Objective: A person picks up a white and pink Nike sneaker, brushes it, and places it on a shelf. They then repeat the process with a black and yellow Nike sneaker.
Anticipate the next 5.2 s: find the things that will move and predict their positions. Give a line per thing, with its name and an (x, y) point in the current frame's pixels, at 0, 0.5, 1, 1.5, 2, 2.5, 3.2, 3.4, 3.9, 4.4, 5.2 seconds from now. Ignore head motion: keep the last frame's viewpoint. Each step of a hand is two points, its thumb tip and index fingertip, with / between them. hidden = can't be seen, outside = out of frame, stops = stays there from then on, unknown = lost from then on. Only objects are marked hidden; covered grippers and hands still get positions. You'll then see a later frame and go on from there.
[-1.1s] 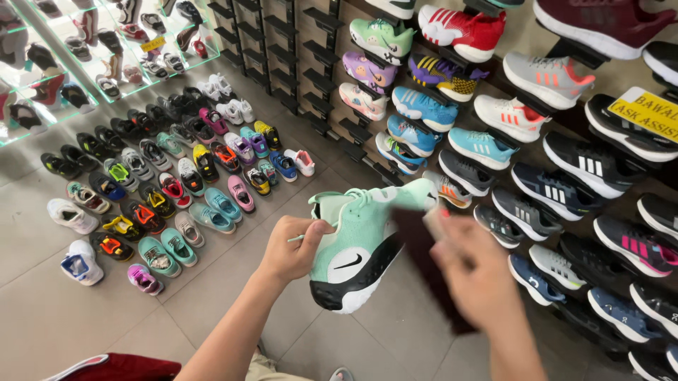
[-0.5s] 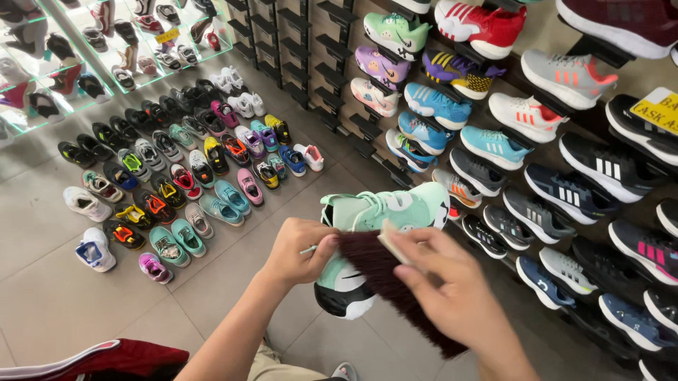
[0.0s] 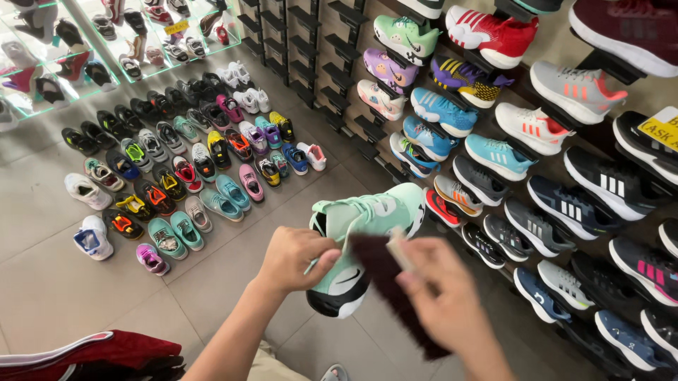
mint green Nike sneaker: (360, 235) (324, 218) (298, 180) (300, 172) (326, 191) (323, 185) (281, 178) (288, 183) (287, 172) (296, 182) (290, 181)
hand brush with dark bristles: (397, 288) (375, 216) (385, 174) (364, 227) (388, 214) (371, 224) (369, 134) (334, 118) (358, 133) (349, 136) (295, 188)
left hand: (338, 255)/(326, 267) (289, 217)/(302, 229) (259, 169)/(268, 196) (247, 167)/(272, 180) (285, 203)/(284, 216) (288, 192)/(273, 197) (284, 173)/(301, 181) (286, 175)/(306, 182) (296, 209)/(319, 201) (298, 158)/(332, 168) (279, 190)/(300, 179)
right hand: (405, 280)/(398, 252) (376, 230)/(389, 211) (382, 161)/(391, 135) (383, 203)/(384, 185) (403, 205)/(392, 194) (403, 201)/(387, 190) (374, 124)/(392, 88) (335, 145)/(342, 117) (351, 143)/(356, 115) (344, 146)/(349, 113) (310, 193)/(325, 187)

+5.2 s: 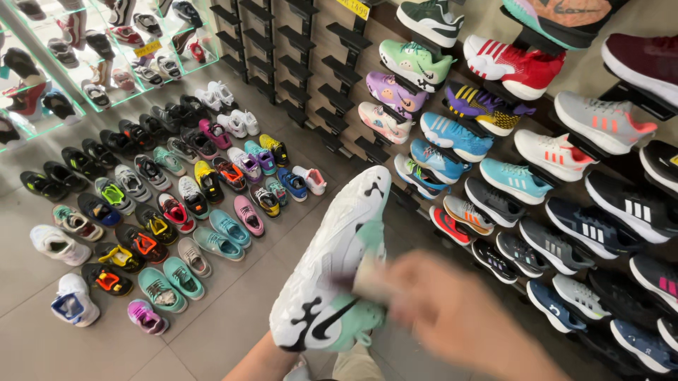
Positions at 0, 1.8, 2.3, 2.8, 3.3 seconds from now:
mint green Nike sneaker: (339, 259) (300, 248) (289, 232) (288, 226) (300, 227)
hand brush with dark bristles: (362, 282) (398, 204) (408, 283) (382, 359) (356, 328)
left hand: (332, 275)/(347, 253) (296, 258)/(337, 265) (294, 242)/(331, 242) (308, 268)/(339, 227) (303, 244)/(328, 231)
right hand: (386, 292)/(394, 275) (405, 224)/(417, 183) (427, 294)/(413, 267) (419, 376)/(395, 348) (376, 354)/(361, 324)

